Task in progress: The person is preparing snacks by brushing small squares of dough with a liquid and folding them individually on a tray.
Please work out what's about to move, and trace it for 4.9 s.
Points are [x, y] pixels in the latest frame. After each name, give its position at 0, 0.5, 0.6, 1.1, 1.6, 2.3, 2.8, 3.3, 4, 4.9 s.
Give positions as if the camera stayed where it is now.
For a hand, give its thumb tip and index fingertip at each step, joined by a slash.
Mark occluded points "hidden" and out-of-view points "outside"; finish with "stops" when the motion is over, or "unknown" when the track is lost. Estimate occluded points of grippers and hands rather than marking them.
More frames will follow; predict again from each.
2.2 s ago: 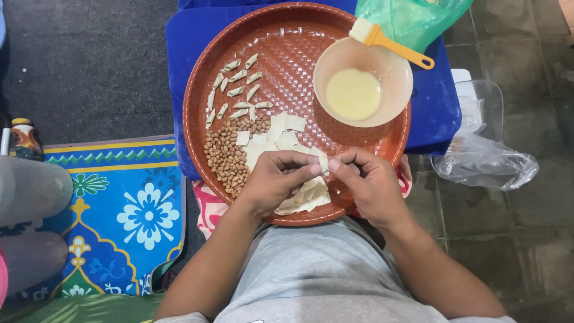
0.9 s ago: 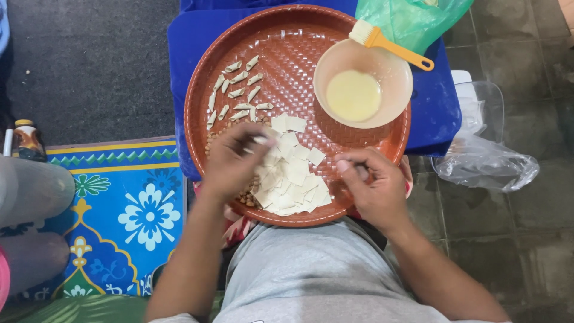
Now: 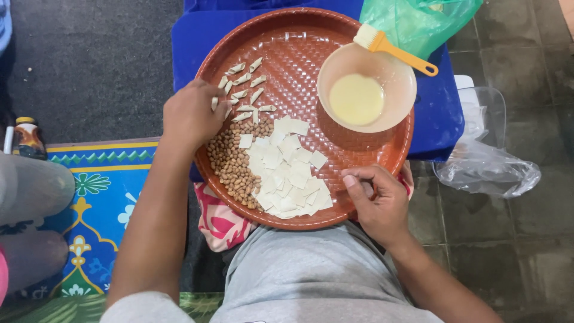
small pale dough square: hidden hidden hidden hidden hidden hidden [317, 172] [311, 173] [285, 162] [284, 171]
left hand: [226, 105]/[224, 98] [239, 187]/[243, 168] [242, 183]/[243, 170] [281, 190]/[280, 176] [291, 188]/[296, 174] [298, 212]/[291, 196] [313, 202]/[307, 180] [312, 182]/[307, 173] [281, 164]/[288, 149] [260, 163]/[289, 147]
right hand: [346, 178]/[343, 173] [354, 173]/[352, 170] [357, 172]/[355, 169] [336, 181]/[334, 175] [319, 181]/[317, 158] [319, 185]/[320, 177] [327, 176]/[324, 169] [319, 176]/[316, 166] [313, 161]/[310, 152] [295, 153]/[292, 147]

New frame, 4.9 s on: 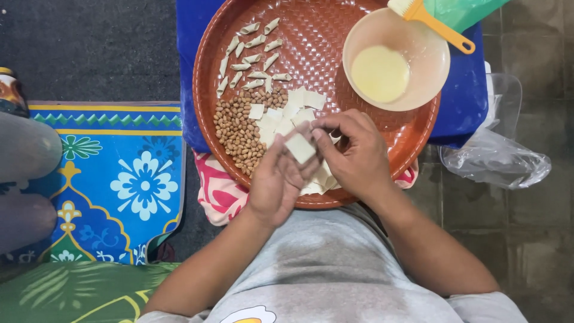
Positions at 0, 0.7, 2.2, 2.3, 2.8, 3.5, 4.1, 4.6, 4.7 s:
small pale dough square: [300, 148] [199, 121] [321, 146] [320, 147] [245, 113] [261, 126] [239, 117] [245, 121] [254, 125]
left hand: [276, 137]/[307, 122] [165, 115]/[195, 92] [320, 152]/[324, 142] [320, 149]/[326, 142] [240, 115]/[241, 118] [256, 128]/[253, 123] [235, 119]/[232, 117] [241, 122]/[237, 121] [252, 125]/[248, 123]
right hand: [317, 129]/[314, 122] [262, 179]/[260, 174] [335, 152]/[334, 146] [333, 150]/[333, 144] [307, 181]/[303, 178] [285, 168]/[289, 159] [268, 157]/[266, 147] [267, 154]/[267, 147] [272, 151]/[272, 144]

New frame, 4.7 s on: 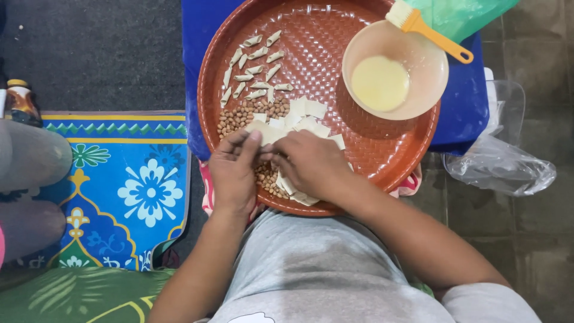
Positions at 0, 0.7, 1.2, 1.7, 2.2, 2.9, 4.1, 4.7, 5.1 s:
small pale dough square: [258, 133] [324, 135] [334, 138] [335, 139] [334, 143] [337, 151] [331, 146] [325, 139] [321, 136]
left hand: [256, 133]/[252, 131] [317, 138]/[314, 135] [328, 157]/[322, 140] [325, 155]/[322, 140] [325, 156]/[320, 145] [324, 155]/[319, 151] [322, 153]/[317, 147] [315, 146]/[309, 141] [312, 145]/[307, 138]
right hand: [275, 158]/[275, 151] [339, 143]/[337, 138] [339, 149]/[341, 145] [339, 152]/[339, 149] [334, 158]/[336, 151] [345, 146]/[344, 134] [466, 61]/[485, 34] [459, 49]/[467, 33] [469, 45]/[468, 44]

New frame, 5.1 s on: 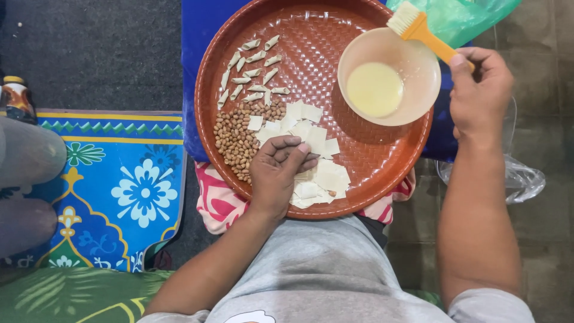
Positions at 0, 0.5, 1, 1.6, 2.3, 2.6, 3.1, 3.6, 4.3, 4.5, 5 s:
orange pastry brush: [430, 40] [442, 59] [402, 106] [396, 113] [368, 138] [376, 131] [390, 134] [395, 133] [393, 129] [391, 136] [450, 92]
small pale dough square: [314, 140] [312, 140] [318, 142] [324, 143] stops
left hand: [305, 148]/[300, 142] [304, 147]/[298, 138] [312, 151]/[306, 135] [315, 152]/[315, 134] [312, 153]/[311, 137] [310, 152]/[311, 138] [314, 154]/[315, 143] [313, 156]/[312, 143] stops
right hand: [459, 55]/[458, 54] [490, 50]/[473, 54] [462, 78]/[439, 88] [467, 100]/[446, 99] [424, 136]/[413, 132] [423, 125]/[411, 124] [433, 119]/[421, 123] [441, 116]/[426, 121] [435, 113]/[425, 115] [440, 117]/[422, 120] [505, 88]/[491, 89]

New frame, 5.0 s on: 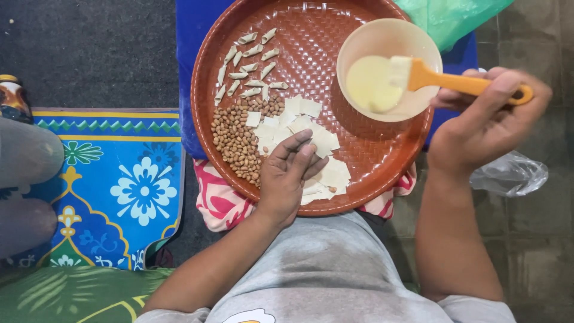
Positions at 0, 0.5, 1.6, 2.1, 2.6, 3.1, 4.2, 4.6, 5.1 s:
orange pastry brush: [456, 83] [447, 78] [442, 65] [441, 67] [443, 61] [438, 62] [437, 65] [427, 57] [430, 61]
left hand: [310, 149]/[311, 134] [311, 150]/[311, 135] [314, 155]/[314, 143] [316, 156]/[316, 145] [313, 159]/[313, 147] [316, 159]/[315, 149] [317, 158]/[316, 146] [312, 154]/[311, 144] [316, 152]/[315, 143]
right hand: [512, 79]/[496, 80] [491, 69]/[477, 70] [484, 61]/[472, 58] [485, 63]/[471, 58] [488, 62]/[475, 58] [480, 61]/[467, 58] [480, 57]/[466, 54] [446, 50]/[455, 44] [402, 131]/[409, 125]

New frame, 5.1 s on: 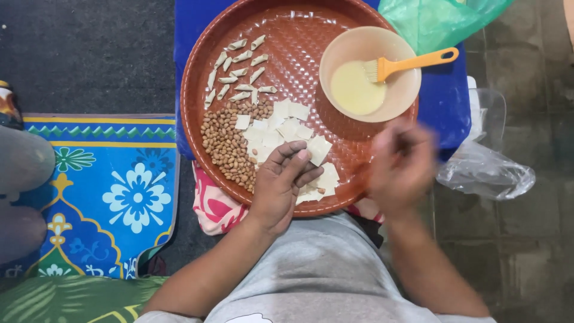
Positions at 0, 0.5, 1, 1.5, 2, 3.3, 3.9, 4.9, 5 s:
small pale dough square: [317, 150] [322, 157] [327, 156] [328, 159] [332, 159] [338, 166] [340, 172] stops
left hand: [303, 154]/[303, 146] [308, 161]/[307, 152] [313, 161]/[311, 154] [313, 163]/[311, 154] [317, 171]/[316, 158] [325, 185]/[320, 157] [334, 185]/[318, 156] [336, 182]/[312, 161] [337, 182]/[313, 161]
right hand: [385, 131]/[391, 126] [326, 180]/[326, 162] [328, 177]/[331, 161] [323, 177]/[332, 167] [329, 170]/[332, 160] [332, 171]/[330, 161] [337, 180]/[334, 174] [346, 181]/[333, 172] [348, 182]/[334, 174]

